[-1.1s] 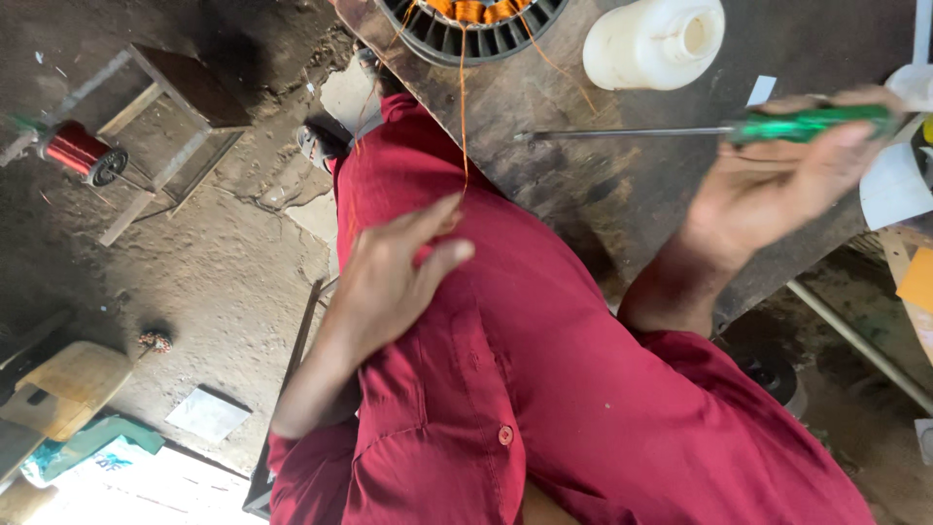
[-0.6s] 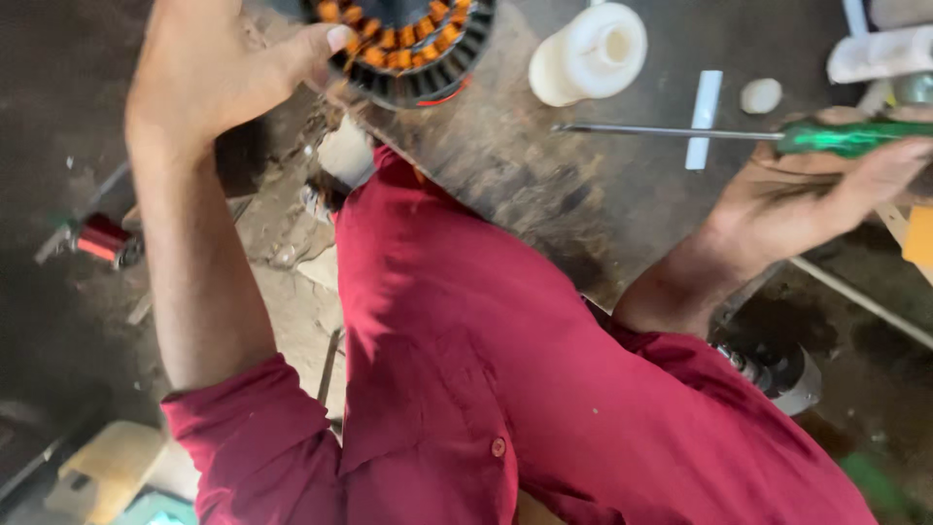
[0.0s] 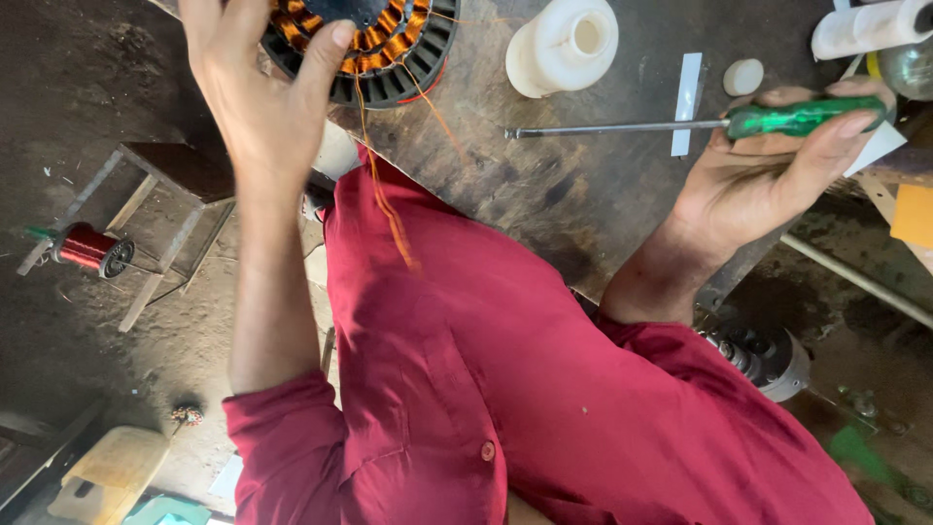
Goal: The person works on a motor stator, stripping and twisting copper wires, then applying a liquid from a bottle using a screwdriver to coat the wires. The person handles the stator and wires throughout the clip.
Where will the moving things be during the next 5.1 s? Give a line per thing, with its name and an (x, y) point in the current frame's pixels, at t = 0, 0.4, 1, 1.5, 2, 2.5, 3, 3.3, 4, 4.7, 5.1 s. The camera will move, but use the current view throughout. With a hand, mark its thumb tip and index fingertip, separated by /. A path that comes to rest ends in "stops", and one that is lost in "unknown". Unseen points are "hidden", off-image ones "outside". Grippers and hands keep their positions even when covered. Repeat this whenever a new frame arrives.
green-handled screwdriver: (717, 124) (704, 121) (638, 115) (570, 64) (570, 62) (576, 57) (587, 55) (580, 65) (574, 59) (573, 62) (565, 68)
copper-wound motor stator: (362, 26) (361, 58) stops
twisted copper lead wire: (382, 190) (381, 137) (396, 154) (400, 164) (400, 163) (386, 159) (378, 156) (377, 159) (384, 163) stops
left hand: (337, 32)/outside (381, 160)/(375, 136) (410, 210)/(418, 193) (413, 232)/(420, 213) (405, 229)/(411, 213) (379, 222)/(381, 206) (370, 228)/(372, 212) (369, 231)/(374, 215) (387, 230)/(388, 214) (393, 231)/(398, 217) (389, 232)/(396, 217)
right hand: (862, 136)/(845, 90) (841, 125)/(826, 85) (773, 103)/(739, 87) (688, 48)/(661, 34) (688, 43)/(673, 22) (694, 48)/(704, 6) (708, 49)/(717, 4) (700, 52)/(703, 14) (692, 46)/(668, 33) (688, 52)/(662, 39) (679, 55)/(664, 33)

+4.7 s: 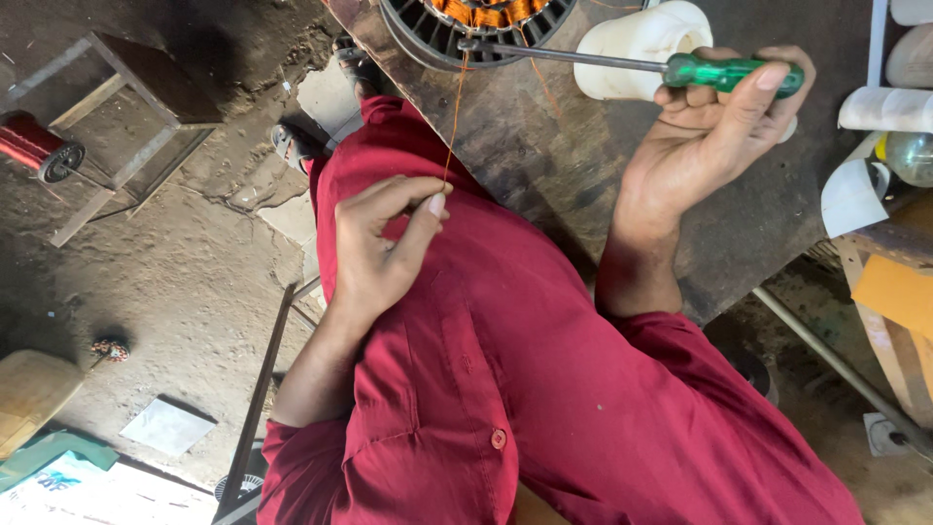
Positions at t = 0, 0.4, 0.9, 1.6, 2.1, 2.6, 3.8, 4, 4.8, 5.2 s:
green-handled screwdriver: (656, 67) (649, 71) (895, 115) (708, 44) (741, 63) (865, 99) (654, 116) (655, 113) (648, 120) (652, 105)
twisted copper lead wire: (455, 124) (447, 125) (440, 129) (436, 130) (439, 127) (452, 125) (469, 129) stops
left hand: (434, 201)/(442, 187) (427, 201)/(436, 186) (427, 210)/(436, 196) (426, 218)/(432, 202) (430, 211)/(436, 195) (438, 204)/(446, 187) (457, 205)/(465, 189) stops
right hand: (779, 86)/(752, 67) (774, 87)/(757, 61) outside (699, 57)/(737, 34) (781, 82)/(810, 55) outside (779, 97)/(746, 85) (780, 96)/(748, 85) (772, 111)/(742, 96) (774, 109)/(742, 92)

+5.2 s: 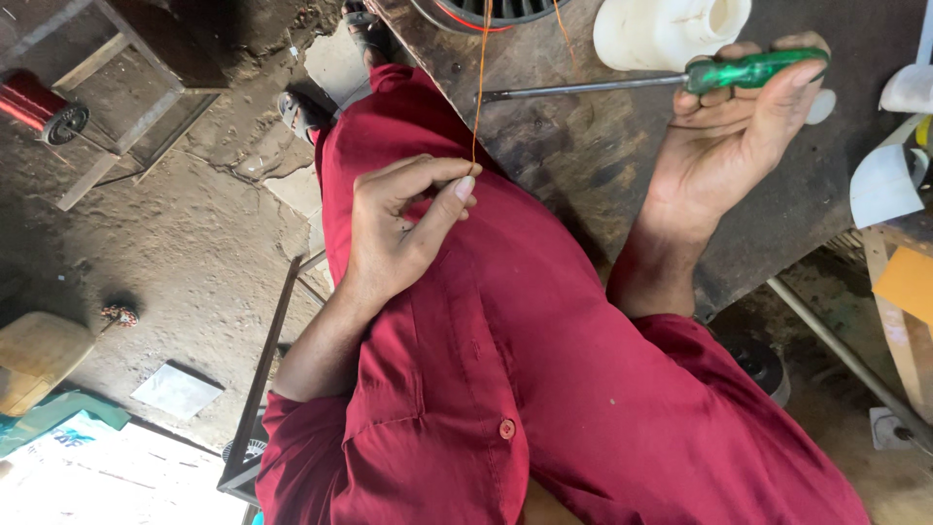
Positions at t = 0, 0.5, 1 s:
green-handled screwdriver: (675, 80) (673, 74) (696, 85)
right hand: (810, 88)/(776, 68) (807, 83)/(778, 60) (831, 88)/(801, 66)

